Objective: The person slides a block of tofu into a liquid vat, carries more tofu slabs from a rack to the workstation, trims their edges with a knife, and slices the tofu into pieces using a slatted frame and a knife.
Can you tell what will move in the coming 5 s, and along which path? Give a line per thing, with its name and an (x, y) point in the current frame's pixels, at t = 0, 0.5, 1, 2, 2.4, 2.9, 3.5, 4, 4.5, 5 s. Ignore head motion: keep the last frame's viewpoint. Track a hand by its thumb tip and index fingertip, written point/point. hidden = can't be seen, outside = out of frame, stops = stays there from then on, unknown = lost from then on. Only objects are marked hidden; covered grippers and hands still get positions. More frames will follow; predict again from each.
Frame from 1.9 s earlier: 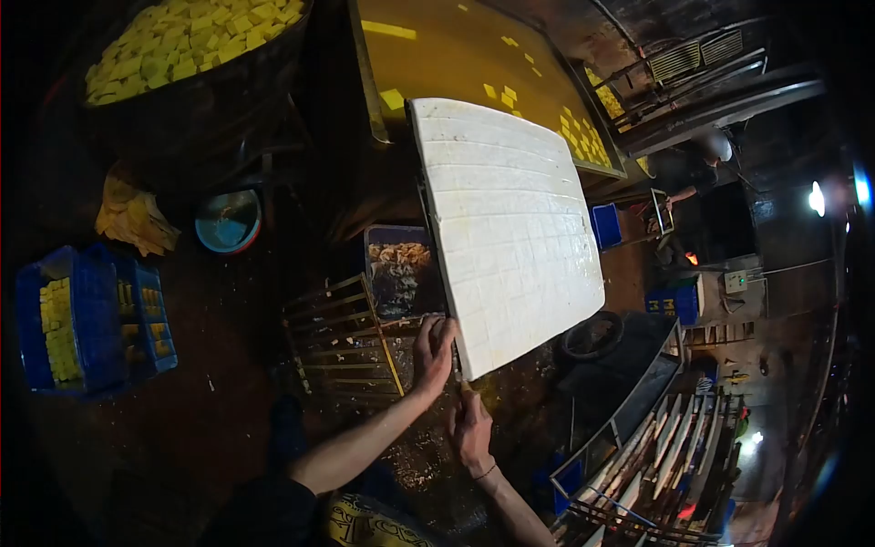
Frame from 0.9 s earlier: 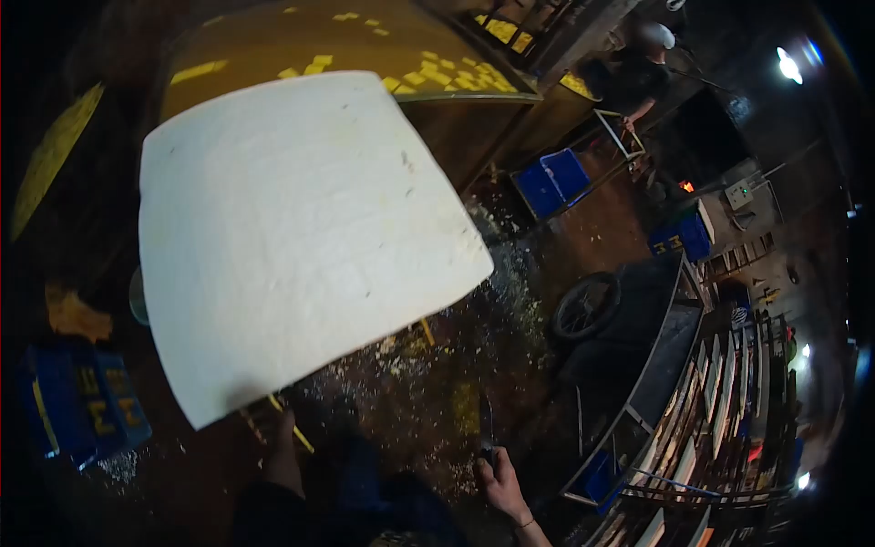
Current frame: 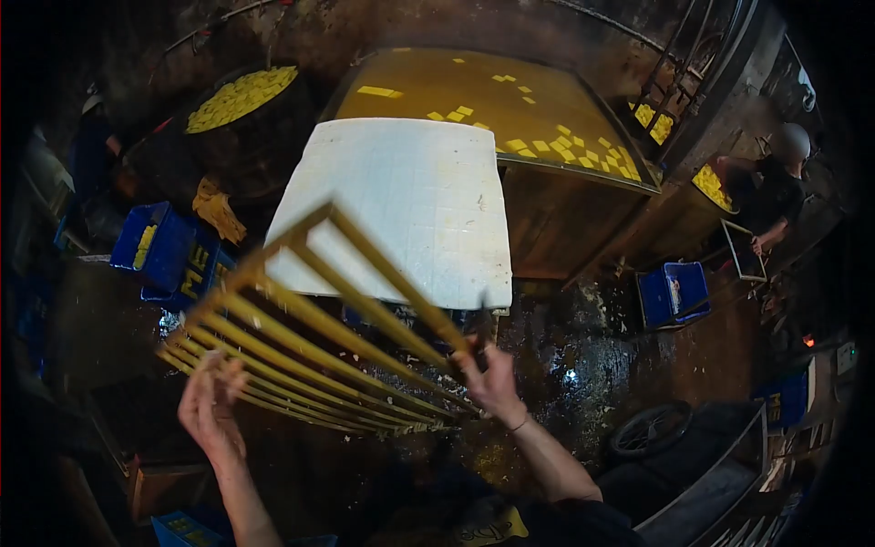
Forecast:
black-handled knife: (483, 328) (549, 254) (534, 257) (529, 246) (533, 246) (532, 243) (537, 230) (438, 269) (471, 98) (482, 266)
yellow slatted frame with wide gaps: (321, 342) (393, 223) (404, 217) (404, 217) (400, 218) (399, 221) (396, 220) (411, 210) stops
left hand: (204, 373)/(202, 353) (245, 292)/(248, 295) (286, 236)/(284, 229) (301, 231)/(298, 217) (276, 291)/(268, 290) (282, 292)/(280, 293) (271, 286)/(259, 286) (405, 258)/(406, 262) (402, 219)/(397, 182) (400, 227)/(398, 185)
right hand: (460, 350)/(464, 342) (527, 273)/(521, 276) (510, 284)/(515, 282) (504, 267)/(512, 258) (503, 268)/(507, 258) (503, 265)/(505, 251) (512, 262)/(524, 241) (442, 255)/(443, 248) (466, 99)/(468, 99) (481, 260)/(484, 258)

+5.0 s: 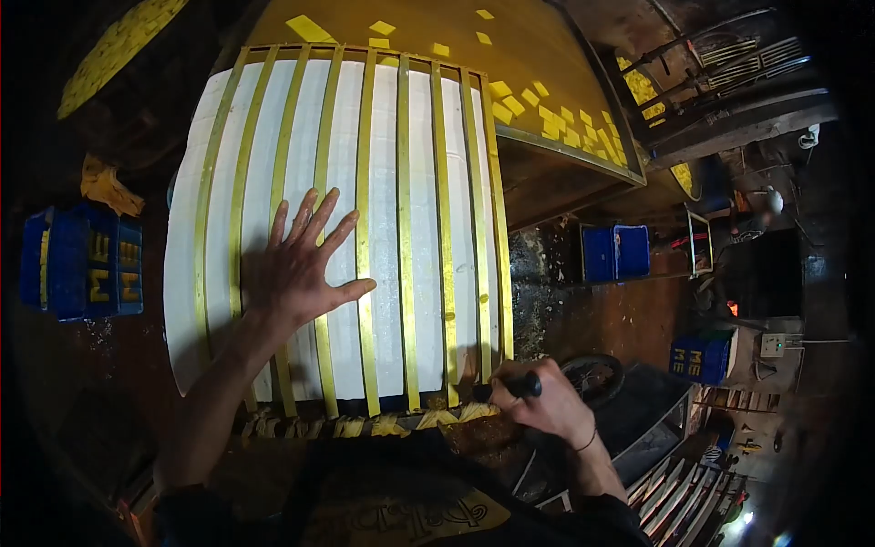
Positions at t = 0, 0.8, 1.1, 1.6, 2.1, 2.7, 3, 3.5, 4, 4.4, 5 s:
black-handled knife: (503, 390) (478, 379) (417, 38) (417, 387) (360, 121) (320, 26) (302, 373) (282, 38) (203, 80) (239, 37) (208, 165)
left hand: (362, 285)/(355, 211) (369, 282)/(351, 211) (368, 278)/(350, 208) (361, 269)/(350, 208) (344, 245)/(334, 194) (206, 194)/(198, 158) (207, 196)/(201, 159) unknown
right hand: (503, 381)/(504, 373) (461, 361)/(467, 357) (402, 48)/(412, 46) (409, 374)/(409, 364) (355, 128)/(365, 126) (313, 26)/(320, 28) (293, 347)/(304, 344) (274, 44)/(279, 44) (187, 89)/(201, 92) (220, 35)/(232, 35) (199, 177)/(207, 170)

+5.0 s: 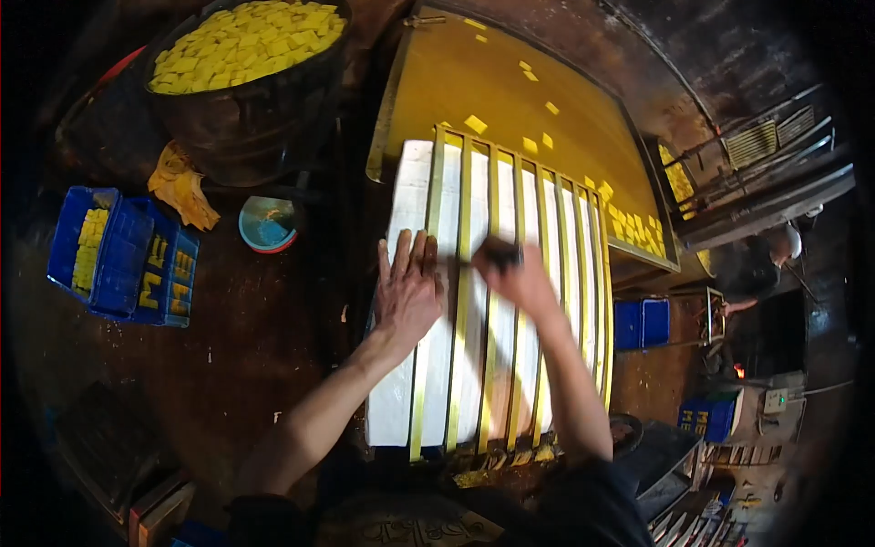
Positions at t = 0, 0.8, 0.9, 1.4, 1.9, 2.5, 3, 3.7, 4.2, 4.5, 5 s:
black-handled knife: (485, 257) (451, 198) (438, 304) (432, 463) (559, 165) (565, 500) (374, 364) (524, 385) (741, 328) (699, 255) (612, 201)
yellow slatted frame with wide gaps: (515, 290) (515, 290) (515, 290) (515, 290) (502, 297) outside (315, 416) (450, 451) stops
yellow slatted frame with narrow gaps: hidden hidden hidden hidden hidden hidden (485, 412) (552, 365) (745, 386) (733, 327) (655, 277)
left hand: (435, 273)/(429, 237) (433, 302)/(410, 250) (426, 363)/(392, 297) (392, 480)/(330, 425) (478, 470)/(477, 457) (298, 492)/(294, 481) outside (436, 536)/(418, 533) (611, 444)/(608, 443) (620, 415)/(608, 413) (561, 400)/(545, 406)
right hand: (476, 265)/(479, 259) (434, 202)/(446, 199) (429, 300)/(441, 299) (430, 456)/(436, 453) (560, 167)/(562, 163) (548, 522)/(545, 490) (342, 397)/(351, 391) (521, 383)/(524, 373) (745, 325)/(732, 323) (693, 258)/(693, 255) (609, 215)/(598, 201)

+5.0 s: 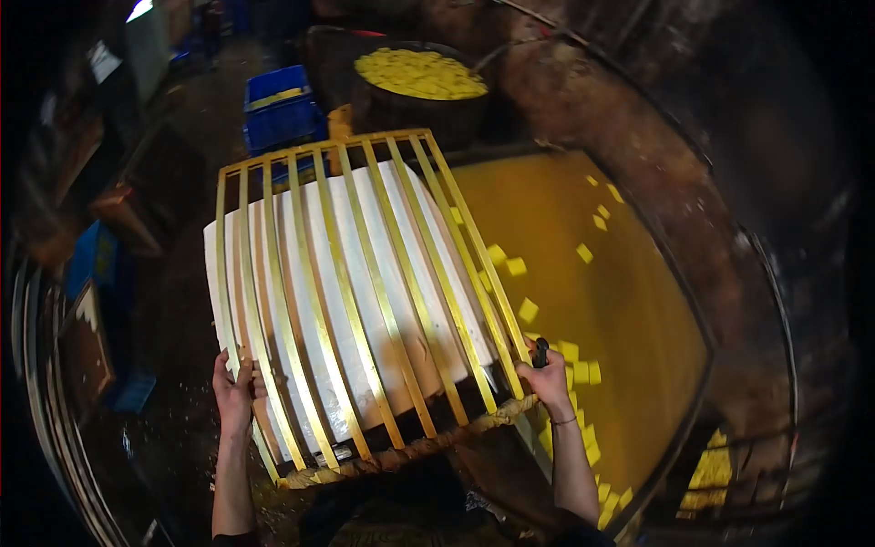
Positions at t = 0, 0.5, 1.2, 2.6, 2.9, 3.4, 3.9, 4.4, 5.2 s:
black-handled knife: (539, 353) (517, 336) (517, 334) (522, 329) (524, 328) (522, 329) (514, 331) (467, 256) (507, 336)
yellow slatted frame with narrow gaps: (358, 298) (362, 284) (369, 293) (337, 308) (333, 306) (339, 304) (335, 296) (344, 289) (344, 289)
left hand: (245, 356)/(238, 344) (248, 370)/(233, 356) (247, 363)/(233, 350) (290, 470)/(284, 470) (292, 467)/(287, 468) (293, 471)/(290, 470) (322, 444)/(292, 435) (393, 330)/(369, 305) unknown
right hand: (519, 361)/(521, 339) (499, 341)/(500, 318) (499, 336)/(500, 319) (499, 338)/(496, 316) (500, 337)/(496, 315) (500, 332)/(497, 316) (546, 294)/(521, 310) (461, 250)/(454, 244) (489, 326)/(493, 324)

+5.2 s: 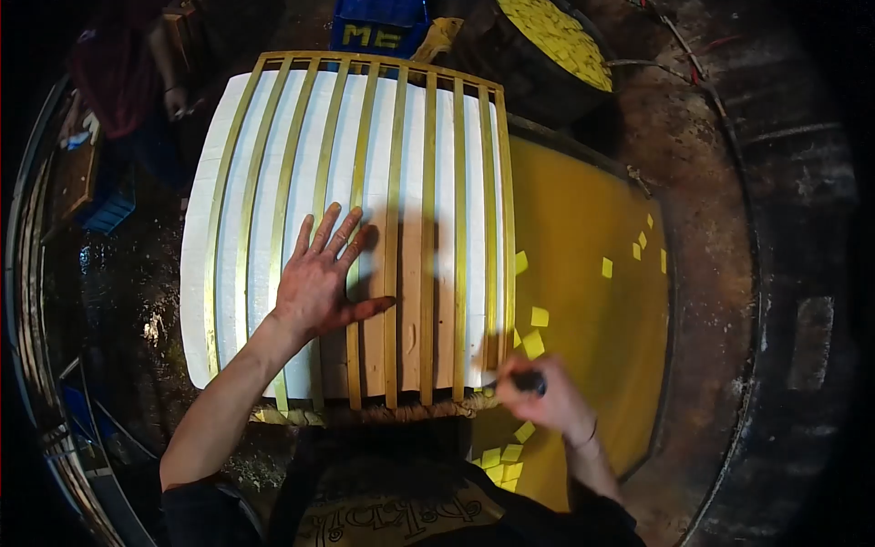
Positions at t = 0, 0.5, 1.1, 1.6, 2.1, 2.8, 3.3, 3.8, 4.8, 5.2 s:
black-handled knife: (517, 383) (467, 69) (437, 65) (454, 308) (403, 265) (342, 218) (332, 39) (248, 250) (259, 47) (192, 379)
right hand: (505, 363)/(509, 361) (457, 66)/(463, 67) (425, 55)/(432, 59) (413, 302)/(420, 298) (378, 254)/(386, 251) (317, 219)/(331, 228) (315, 32)/(330, 36) (223, 241)/(242, 247) (244, 44)/(258, 42) (187, 375)/(193, 373)

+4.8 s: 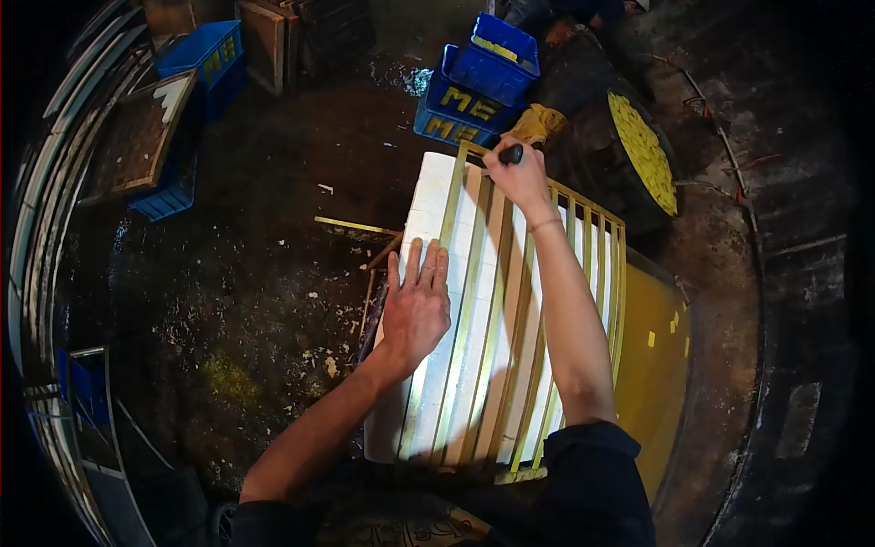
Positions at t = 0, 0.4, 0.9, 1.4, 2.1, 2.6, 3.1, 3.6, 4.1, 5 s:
black-handled knife: (506, 156) (461, 470) (472, 177) (397, 507) (412, 490) hidden hidden hidden hidden hidden
yellow slatted frame with narrow gaps: (525, 312) (525, 312) (525, 312) (525, 312) (495, 345) (517, 336) (453, 495) (372, 467) (444, 468) (444, 468)
white tofu slab on a board: (503, 312) (503, 312) (503, 312) (503, 312) (503, 312) (503, 312) (503, 312) (503, 312) (503, 312) (500, 333)
left hand: (442, 286)/(438, 249) (441, 287)/(439, 249) (437, 304)/(427, 259) (342, 461)/(314, 395) (497, 304)/(512, 273) (526, 173)/(516, 171) (429, 523)/(444, 512) (301, 431)/(337, 426) (307, 211)/(321, 203) (452, 164)/(462, 185)
right hand: (493, 144)/(502, 147) (454, 468)/(459, 465) (448, 173)/(465, 176) (391, 507)/(401, 506) (410, 467)/(413, 470) (460, 478)/(456, 466) (383, 524)/(391, 525) (362, 468)/(367, 469) (391, 459)/(397, 461) (398, 457)/(415, 447)

